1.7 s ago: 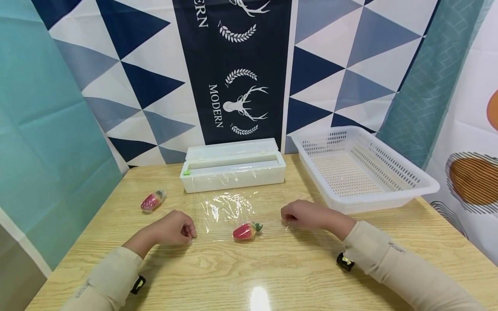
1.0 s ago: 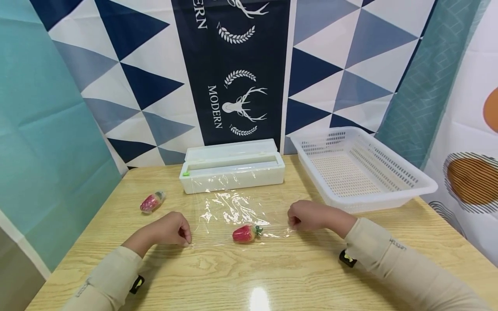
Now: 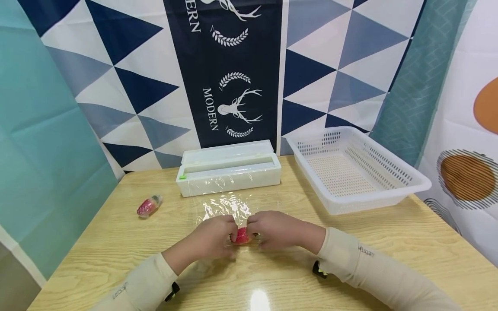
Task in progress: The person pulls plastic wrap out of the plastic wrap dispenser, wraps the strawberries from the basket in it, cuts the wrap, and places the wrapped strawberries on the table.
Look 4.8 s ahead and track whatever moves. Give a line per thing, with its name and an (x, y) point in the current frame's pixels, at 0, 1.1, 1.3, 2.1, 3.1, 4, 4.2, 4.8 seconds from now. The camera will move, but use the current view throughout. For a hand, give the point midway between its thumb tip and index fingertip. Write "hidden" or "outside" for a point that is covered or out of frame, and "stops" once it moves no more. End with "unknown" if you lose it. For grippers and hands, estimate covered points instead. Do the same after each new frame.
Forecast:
red strawberry with green leaves: (243, 235) (241, 233) (240, 232) (239, 224) (239, 219) (238, 202) stops
sheet of clear plastic wrap: (233, 211) (234, 204) (234, 204) (234, 198) stops
left hand: (242, 249) (239, 234) (239, 231) (237, 222) (239, 220) (234, 202) (233, 201) (205, 209)
right hand: (263, 243) (258, 230) (258, 227) (256, 215) (259, 217) (261, 198) (262, 195) (281, 195)

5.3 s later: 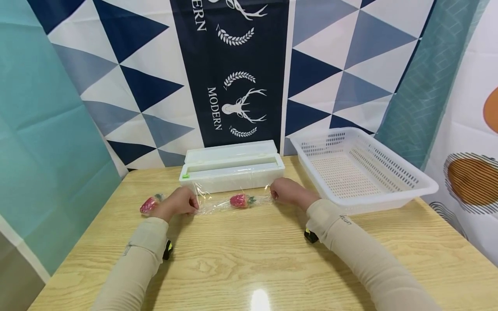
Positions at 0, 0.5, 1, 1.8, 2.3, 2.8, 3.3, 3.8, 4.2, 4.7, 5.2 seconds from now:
sheet of clear plastic wrap: (235, 194) (234, 195) (230, 197) (217, 191) stops
left hand: (204, 211) (200, 212) (192, 182) (198, 177) stops
right hand: (288, 196) (291, 196) (276, 191) (219, 178) (192, 181) (192, 181) (197, 180) (208, 177) (211, 177) (215, 177) (222, 175)

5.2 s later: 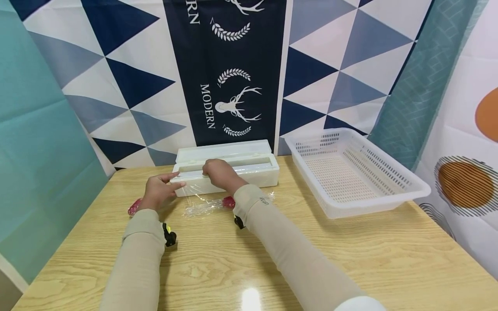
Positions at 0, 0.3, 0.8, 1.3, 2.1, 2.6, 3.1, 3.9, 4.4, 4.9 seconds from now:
right hand: (215, 175) (218, 174) (221, 174) (226, 173) (230, 173) (232, 172) (236, 171) (247, 171) (255, 170) (258, 169)

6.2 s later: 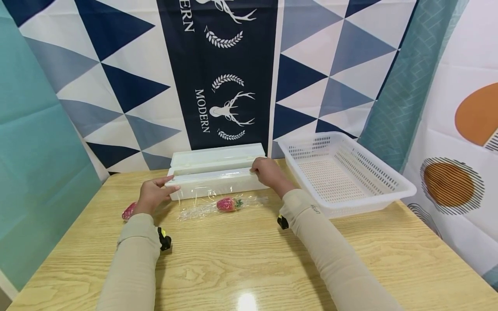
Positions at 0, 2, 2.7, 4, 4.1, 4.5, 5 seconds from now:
red strawberry with green leaves: (228, 205) (228, 205) (231, 202) (235, 227) (235, 226) (236, 224) (235, 218)
sheet of clear plastic wrap: (223, 198) (223, 198) (231, 203) (233, 215) stops
right hand: (262, 170) (271, 166) (244, 203) (251, 224) (253, 223) (256, 220) (259, 214)

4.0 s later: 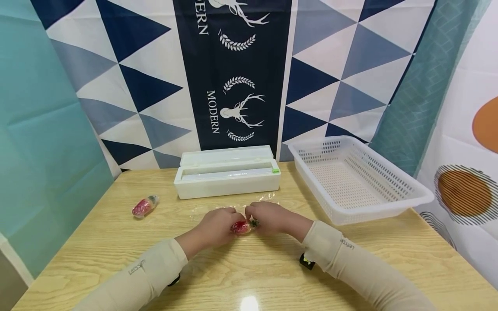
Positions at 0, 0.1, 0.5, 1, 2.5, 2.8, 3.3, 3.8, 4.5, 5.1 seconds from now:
red strawberry with green leaves: (243, 227) (243, 226) (243, 224) (242, 218) (244, 210) (244, 209) (244, 206) (247, 205) (247, 206) (244, 200)
sheet of clear plastic wrap: (240, 215) (240, 215) (243, 218) (242, 216) (243, 210) (243, 209) (245, 206) (251, 205) (249, 206) (247, 200)
left hand: (249, 230) (247, 229) (243, 223) (242, 214) (239, 207) (238, 207) (251, 204) (256, 209) (255, 211) (256, 204)
right hand: (259, 225) (260, 224) (264, 221) (267, 215) (263, 205) (265, 204) (268, 197) (273, 199) (270, 207) (270, 201)

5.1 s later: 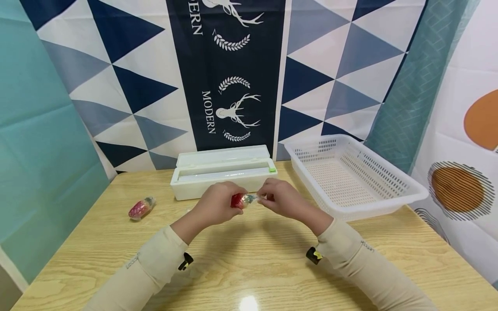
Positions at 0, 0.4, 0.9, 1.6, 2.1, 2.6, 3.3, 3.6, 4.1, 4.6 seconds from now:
red strawberry with green leaves: (241, 200) (242, 193) (247, 189) (247, 187) (246, 191) (245, 197) (246, 196) (246, 194) (245, 192) (246, 189)
sheet of clear plastic wrap: (244, 200) (244, 193) (247, 189) (248, 187) (247, 191) (246, 197) (246, 196) (245, 194) (245, 192) (246, 189)
left hand: (253, 204) (257, 195) (260, 192) (262, 189) (259, 194) (256, 200) (251, 199) (241, 201) (245, 201) (248, 189)
right hand: (267, 201) (266, 195) (261, 195) (256, 189) (260, 192) (260, 196) (260, 194) (260, 191) (261, 190) (264, 189)

